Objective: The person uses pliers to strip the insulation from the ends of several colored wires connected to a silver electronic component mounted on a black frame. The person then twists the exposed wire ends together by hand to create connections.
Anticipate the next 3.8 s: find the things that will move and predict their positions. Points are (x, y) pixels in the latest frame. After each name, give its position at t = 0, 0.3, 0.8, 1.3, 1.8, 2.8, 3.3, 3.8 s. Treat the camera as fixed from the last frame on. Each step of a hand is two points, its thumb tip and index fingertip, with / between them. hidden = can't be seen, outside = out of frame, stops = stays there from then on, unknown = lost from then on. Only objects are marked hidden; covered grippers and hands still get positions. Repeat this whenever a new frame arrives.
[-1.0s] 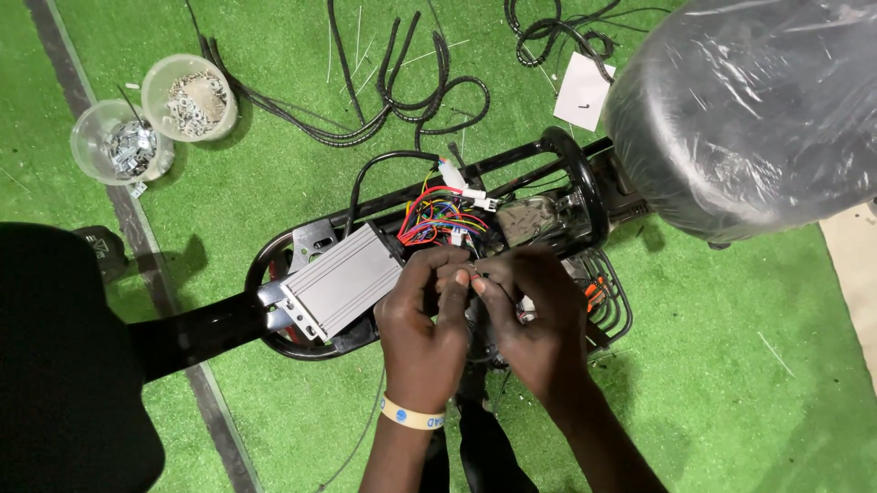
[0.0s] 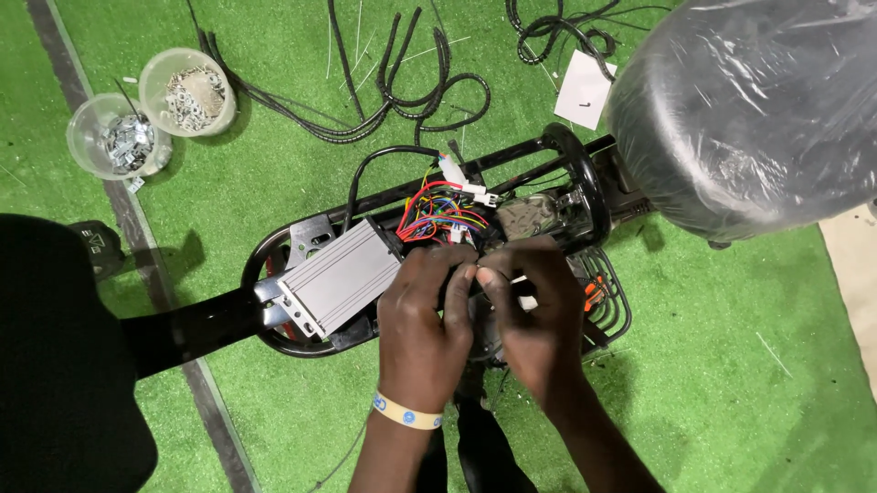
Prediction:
thin wires with stripped ends: (476, 266) (473, 269) (467, 275) (471, 276) (467, 273) (468, 274) (464, 279) (463, 279)
left hand: (462, 271)/(474, 259) (451, 280)/(459, 259) (444, 290)/(451, 264) (458, 283)/(460, 265) (453, 269)/(459, 274) (451, 272)/(456, 276) stops
right hand: (487, 268)/(486, 274) (489, 273)/(485, 267) (474, 282)/(478, 276) (474, 294)/(477, 284) (472, 281)/(471, 279) (479, 275)/(478, 281) (483, 298)/(471, 277) (473, 278)/(469, 276)

